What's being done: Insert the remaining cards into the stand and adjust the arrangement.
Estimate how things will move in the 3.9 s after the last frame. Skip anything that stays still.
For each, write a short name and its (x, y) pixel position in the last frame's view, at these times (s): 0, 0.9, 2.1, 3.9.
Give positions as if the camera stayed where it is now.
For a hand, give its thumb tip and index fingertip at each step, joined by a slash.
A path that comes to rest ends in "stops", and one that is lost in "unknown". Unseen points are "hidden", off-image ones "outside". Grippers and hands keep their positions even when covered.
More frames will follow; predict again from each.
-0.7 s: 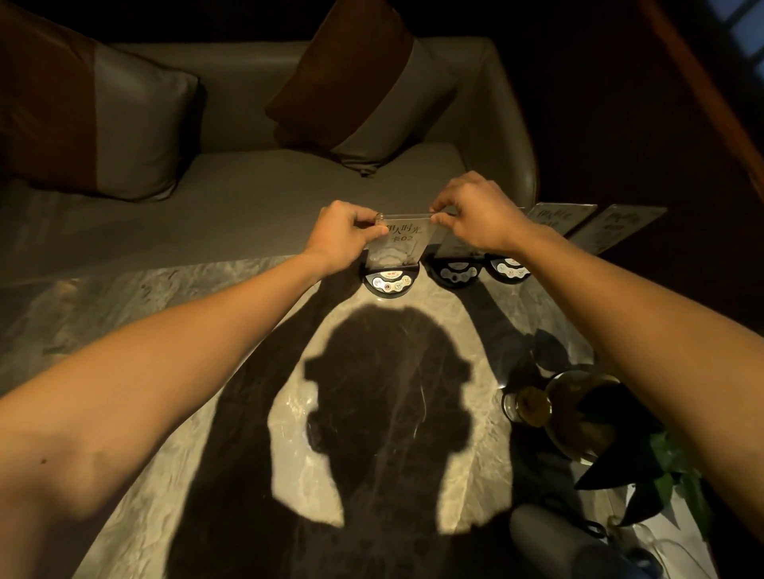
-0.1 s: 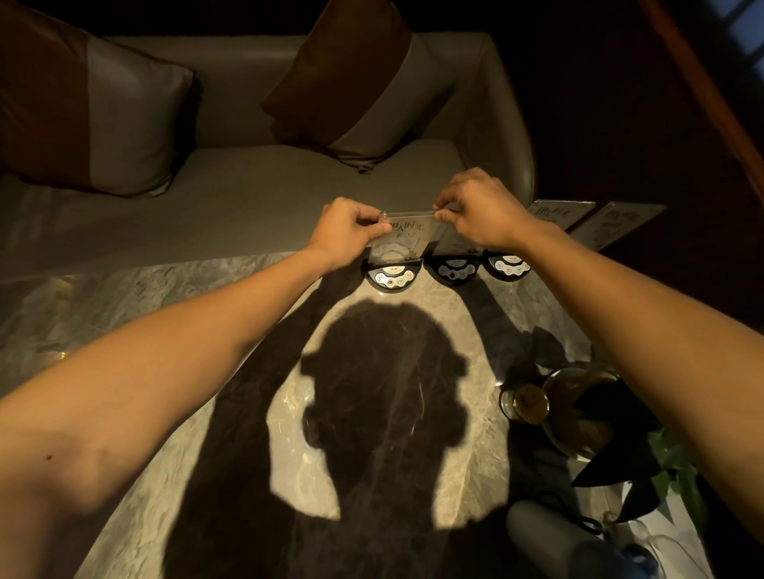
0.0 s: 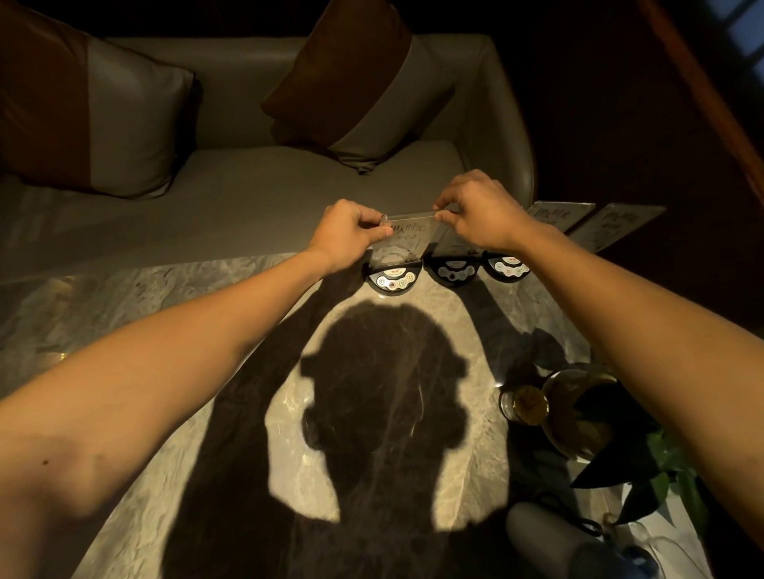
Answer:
left hand: (388, 229)/(392, 230) (391, 229)/(395, 228) (391, 225)/(395, 225) (368, 302)/(361, 296)
right hand: (438, 213)/(437, 205) (441, 216)/(442, 209) (446, 215)/(443, 210) (410, 308)/(406, 304)

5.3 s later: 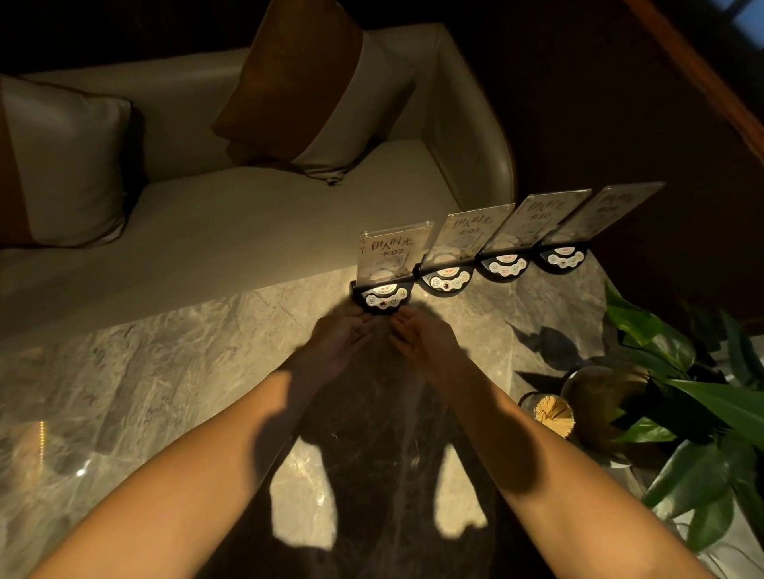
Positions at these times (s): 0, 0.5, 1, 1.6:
left hand: (366, 330)/(364, 309) (381, 316)/(376, 282) (384, 316)/(375, 280) (393, 311)/(380, 281)

